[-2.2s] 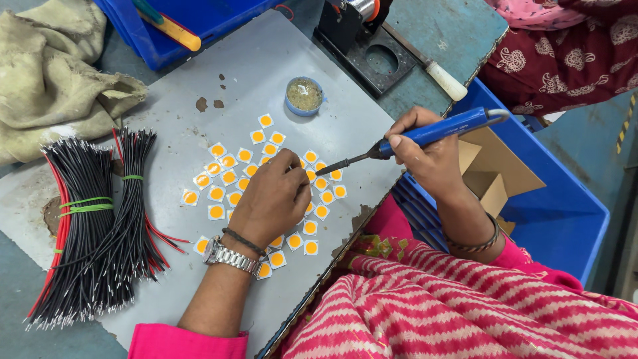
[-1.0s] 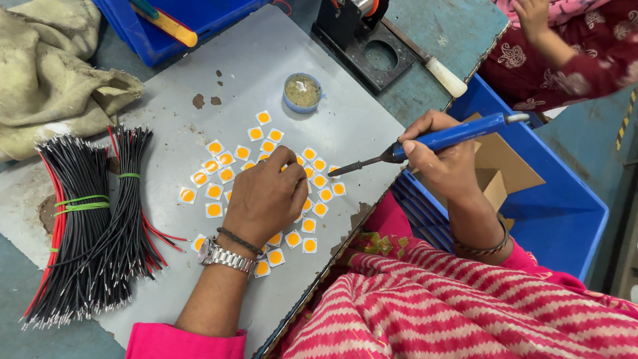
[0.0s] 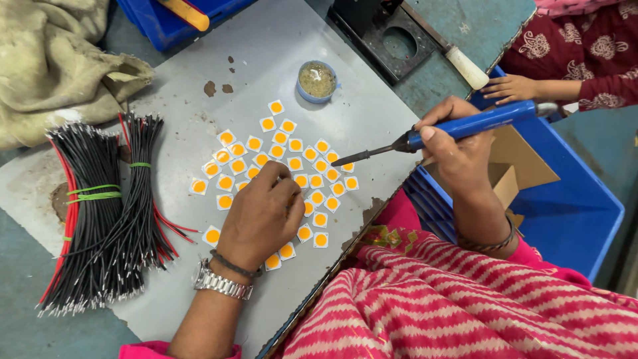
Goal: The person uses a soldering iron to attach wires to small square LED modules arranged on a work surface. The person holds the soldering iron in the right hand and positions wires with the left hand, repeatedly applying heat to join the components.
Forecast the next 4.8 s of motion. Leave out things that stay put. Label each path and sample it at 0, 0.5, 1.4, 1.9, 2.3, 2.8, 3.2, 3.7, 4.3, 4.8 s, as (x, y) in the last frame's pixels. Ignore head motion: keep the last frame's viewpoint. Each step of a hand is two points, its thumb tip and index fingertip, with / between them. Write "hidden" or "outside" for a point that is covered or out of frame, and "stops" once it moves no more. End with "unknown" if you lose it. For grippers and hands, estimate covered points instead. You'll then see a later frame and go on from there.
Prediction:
blue soldering iron: (444, 132) (442, 135) (411, 145) (408, 145) (408, 143) (411, 140) (409, 145) (408, 148) (426, 155) (420, 157)
left hand: (300, 197)/(295, 194) (297, 199)/(292, 197) (295, 191)/(289, 191) (295, 190)/(289, 191) (290, 188)/(285, 189) (293, 192)/(287, 191) (295, 196)/(291, 193) (299, 197)/(293, 195) (308, 202)/(300, 202) (309, 201)/(302, 200)
right hand: (427, 127)/(426, 126) (422, 133)/(422, 131) (391, 145)/(393, 141) (388, 148)/(390, 142) (390, 142)/(391, 138) (392, 139)/(392, 136) (388, 147)/(389, 142) (386, 149)/(389, 142) (408, 153)/(407, 151) (402, 157)/(402, 153)

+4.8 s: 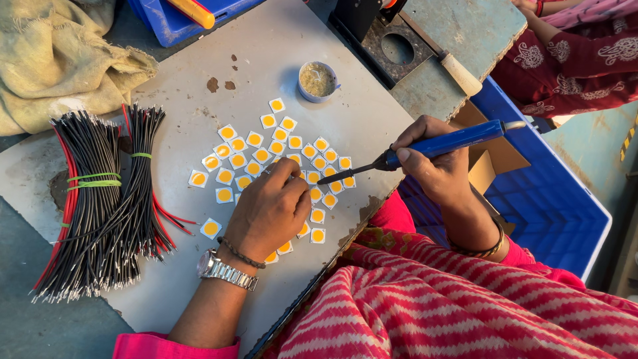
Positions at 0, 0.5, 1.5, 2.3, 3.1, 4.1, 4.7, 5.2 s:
blue soldering iron: (419, 151) (417, 142) (400, 143) (384, 153) (377, 135) (368, 140) (377, 132) (376, 141)
left hand: (309, 193)/(301, 192) (280, 189)/(272, 185) (267, 189)/(261, 184) (270, 195)/(263, 191) (257, 187)/(251, 181) (256, 185)/(249, 183) (258, 189)/(253, 186) (261, 194)/(258, 192)
right hand: (401, 151)/(401, 147) (401, 140)/(402, 138) (381, 145)/(382, 140) (363, 157)/(365, 151) (358, 135)/(361, 131) (344, 148)/(345, 141) (361, 130)/(361, 130) (359, 140)/(360, 140)

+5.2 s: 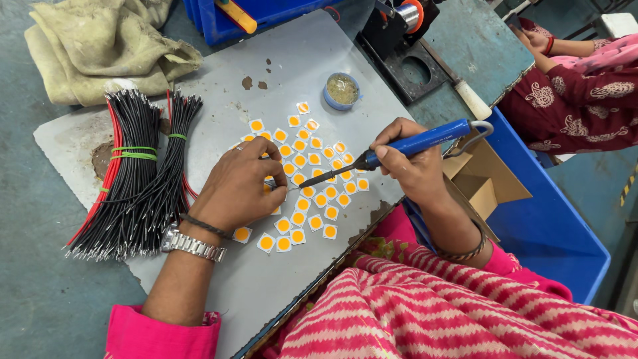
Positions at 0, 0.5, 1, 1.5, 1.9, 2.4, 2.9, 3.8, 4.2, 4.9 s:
blue soldering iron: (395, 151) (412, 150) (410, 165) (414, 161) (414, 165) (411, 170) (416, 162) (398, 167) (417, 168) (456, 207)
thin silver solder wire: (289, 190) (296, 196) (303, 202) hidden hidden hidden hidden (293, 200) (298, 228) (308, 283)
left hand: (282, 189)/(279, 187) (290, 195)/(287, 189) (297, 202)/(294, 197) (286, 200)/(284, 195) (287, 203)/(282, 198) (285, 202)/(281, 197) (281, 202)/(277, 199) (286, 201)/(281, 198) (279, 171)/(275, 166) (304, 293)/(297, 289)
right hand: (379, 148)/(379, 148) (401, 145)/(399, 146) (396, 162)/(395, 161) (401, 157)/(400, 155) (399, 164)/(398, 160) (391, 173)/(391, 169) (399, 162)/(399, 159) (382, 168)/(383, 164) (401, 169)/(399, 165) (435, 207)/(433, 204)

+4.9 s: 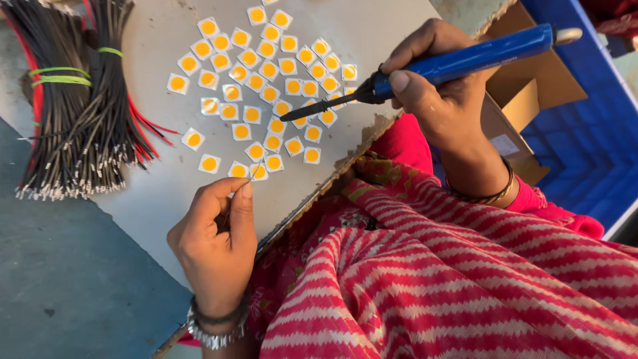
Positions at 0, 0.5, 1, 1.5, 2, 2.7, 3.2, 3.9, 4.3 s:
blue soldering iron: (429, 73) (422, 86) (421, 51) (395, 43) (381, 44) (372, 33) (366, 37) (381, 46) (380, 46)
thin silver solder wire: (251, 177) (215, 203) hidden hidden hidden (258, 124) (257, 126) hidden hidden
left hand: (246, 187)/(238, 184) (214, 214)/(211, 216) (274, 163)/(268, 160) (269, 147)/(264, 146) (266, 139)/(261, 142) (262, 137)/(256, 143) (261, 134)/(257, 140) (269, 142)/(266, 148) (269, 143)/(266, 146)
right hand: (399, 76)/(401, 74) (393, 97)/(392, 79) (392, 62)/(385, 57) (365, 56)/(363, 52) (352, 58)/(351, 52) (344, 45)/(342, 43) (340, 53)/(336, 48) (355, 60)/(351, 55) (353, 61)/(350, 55)

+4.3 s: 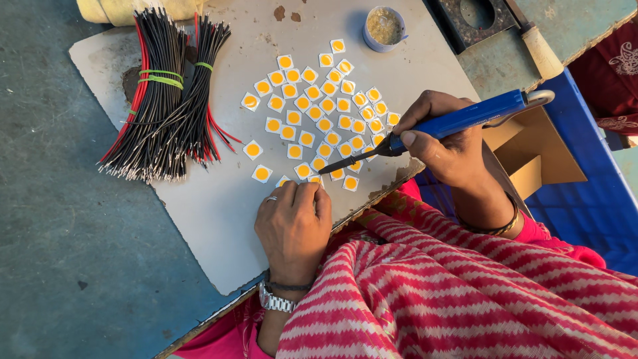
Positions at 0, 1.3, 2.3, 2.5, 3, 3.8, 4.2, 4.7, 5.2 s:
blue soldering iron: (434, 129) (452, 128) (426, 129) (423, 129) (434, 125) (436, 134) (436, 132) (453, 128) (447, 145)
thin silver solder wire: hidden (303, 200) (307, 192) (307, 191) (306, 192) (314, 198) (314, 199) (322, 204) (328, 207)
left hand: (317, 187)/(314, 190) (300, 209)/(293, 206) (304, 202)/(301, 207) (304, 202)/(300, 204) (303, 202)/(300, 202) (311, 206)/(308, 209) (310, 206)/(307, 208) (318, 212)/(314, 213) (323, 215)/(318, 221)
right hand: (408, 136)/(405, 130) (428, 136)/(421, 126) (404, 137)/(400, 130) (398, 136)/(395, 129) (409, 128)/(408, 124) (411, 140)/(407, 135) (411, 139)/(407, 135) (432, 131)/(428, 126) (428, 150)/(421, 145)

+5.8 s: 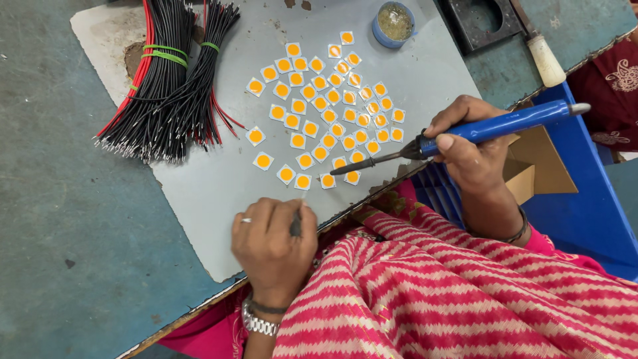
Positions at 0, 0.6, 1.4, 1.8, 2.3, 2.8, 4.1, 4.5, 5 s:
blue soldering iron: (459, 137) (429, 129) (431, 125) (436, 131) (439, 125) (415, 131) (404, 123) (425, 108) (422, 100)
thin silver solder wire: (304, 196) (301, 188) (284, 186) (274, 190) (285, 190) (285, 192) (284, 192) (253, 185) hidden
left hand: (304, 204)/(300, 206) (297, 194)/(294, 195) (281, 200)/(276, 197) (269, 204)/(263, 199) (283, 203)/(275, 203) (285, 203)/(277, 202) (285, 201)/(279, 204) (255, 198)/(248, 188) (284, 178)/(274, 174)
right hand: (440, 138)/(436, 131) (409, 130)/(406, 126) (410, 127)/(409, 123) (415, 137)/(409, 129) (419, 131)/(413, 120) (395, 140)/(389, 130) (383, 129)/(379, 125) (410, 109)/(406, 105) (404, 99)/(399, 97)

